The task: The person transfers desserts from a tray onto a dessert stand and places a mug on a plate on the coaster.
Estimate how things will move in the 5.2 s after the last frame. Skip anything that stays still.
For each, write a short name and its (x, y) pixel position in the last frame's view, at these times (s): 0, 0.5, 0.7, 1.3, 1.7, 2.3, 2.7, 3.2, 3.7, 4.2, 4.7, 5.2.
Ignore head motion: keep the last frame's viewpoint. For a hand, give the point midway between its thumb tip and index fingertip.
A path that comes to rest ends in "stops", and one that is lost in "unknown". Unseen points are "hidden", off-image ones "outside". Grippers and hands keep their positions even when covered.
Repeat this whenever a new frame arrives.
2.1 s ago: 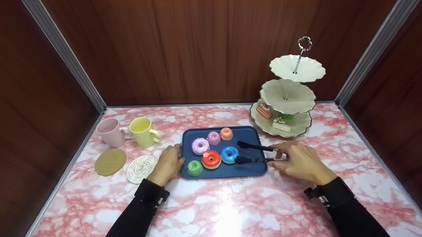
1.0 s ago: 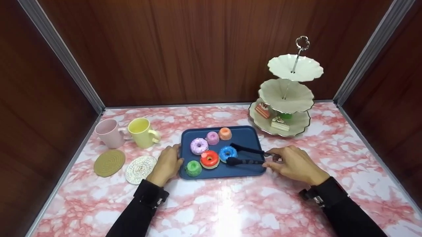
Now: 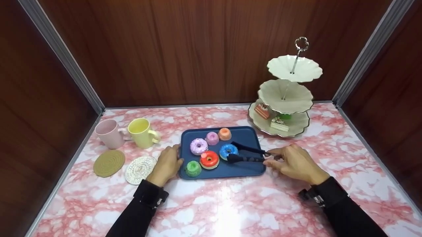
black serving tongs: (253, 154) (255, 150) (255, 148) (257, 142) (259, 136) (267, 121) (277, 111) (283, 104) (286, 102) (285, 101) (284, 103) (277, 106)
blue donut: (229, 152) (230, 145) (231, 143) (234, 135) (236, 127) (246, 109) (257, 95) (267, 89) (273, 90) stops
right hand: (269, 158) (270, 153) (271, 152) (272, 147) (275, 141) (284, 130) (292, 119) (296, 112) (297, 109) (296, 109) (296, 110) (289, 112)

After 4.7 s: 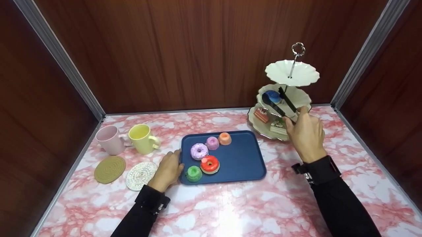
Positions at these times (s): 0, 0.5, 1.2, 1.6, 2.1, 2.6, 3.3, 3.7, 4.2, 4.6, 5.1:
black serving tongs: (283, 107) (276, 110) (256, 126) (249, 140) (242, 156) (238, 162) (237, 164) (237, 165) (239, 162) (241, 160) (245, 150)
red donut: (210, 164) (210, 164) (210, 164) (210, 164) (210, 164) (210, 164) (210, 164) (210, 164) (212, 162) (213, 158) (219, 147)
right hand: (295, 113) (288, 116) (270, 132) (263, 144) (255, 156) (252, 162) (251, 165) (251, 167) (255, 167) (258, 164) (261, 156)

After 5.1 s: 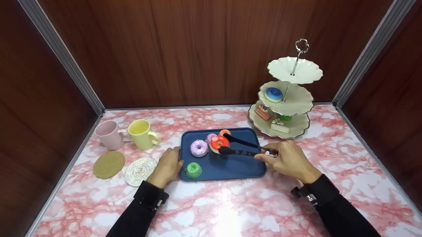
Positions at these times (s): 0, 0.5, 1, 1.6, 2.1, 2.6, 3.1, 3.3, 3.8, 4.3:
black serving tongs: (246, 147) (253, 138) (267, 123) (284, 113) (298, 109) (309, 110) (314, 110) (315, 109) (311, 104) (309, 104)
red donut: (220, 144) (226, 133) (244, 111) (265, 98) (280, 95) (290, 95) (297, 96) (298, 95) (297, 91) (294, 91)
right hand: (262, 154) (269, 145) (284, 136) (299, 128) (312, 119) (323, 119) (326, 121) (326, 121) (321, 115) (319, 113)

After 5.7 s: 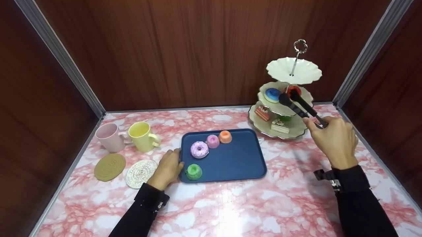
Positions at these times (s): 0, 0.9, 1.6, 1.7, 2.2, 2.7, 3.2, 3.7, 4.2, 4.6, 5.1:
black serving tongs: (302, 109) (282, 114) (265, 124) (262, 126) (251, 136) (241, 146) (232, 154) (227, 155) (223, 154) stops
right hand: (312, 121) (295, 128) (280, 135) (277, 137) (267, 145) (256, 152) (247, 158) (243, 160) (237, 159) (238, 162) (240, 164)

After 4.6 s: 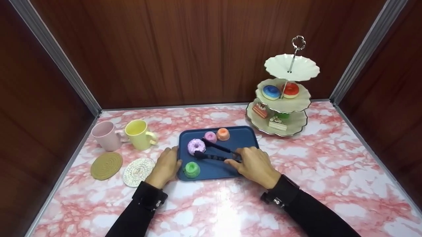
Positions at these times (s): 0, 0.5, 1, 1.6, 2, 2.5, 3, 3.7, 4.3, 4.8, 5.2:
black serving tongs: (220, 152) (222, 153) (224, 153) (231, 147) (242, 136) (255, 124) (268, 116) (291, 106) (305, 106) (308, 109) (307, 111)
lilac sprinkled donut: (196, 147) (198, 148) (199, 148) (207, 141) (218, 127) (231, 113) (245, 102) (269, 92) (284, 93) (287, 97) (287, 99)
right hand: (236, 160) (238, 161) (240, 161) (248, 155) (258, 145) (271, 137) (282, 128) (304, 117) (320, 116) (322, 119) (323, 119)

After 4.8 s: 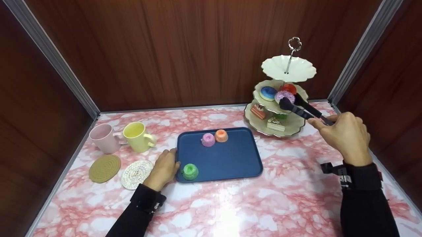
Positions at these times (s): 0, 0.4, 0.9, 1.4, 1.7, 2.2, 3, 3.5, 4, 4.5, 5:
black serving tongs: (305, 110) (304, 111) (304, 109) (301, 107) (295, 106) (280, 110) (260, 122) (252, 129) (246, 136) (243, 140) (242, 141)
right hand: (319, 119) (320, 120) (320, 120) (317, 120) (311, 120) (296, 121) (276, 131) (267, 139) (260, 143) (256, 147) (255, 149)

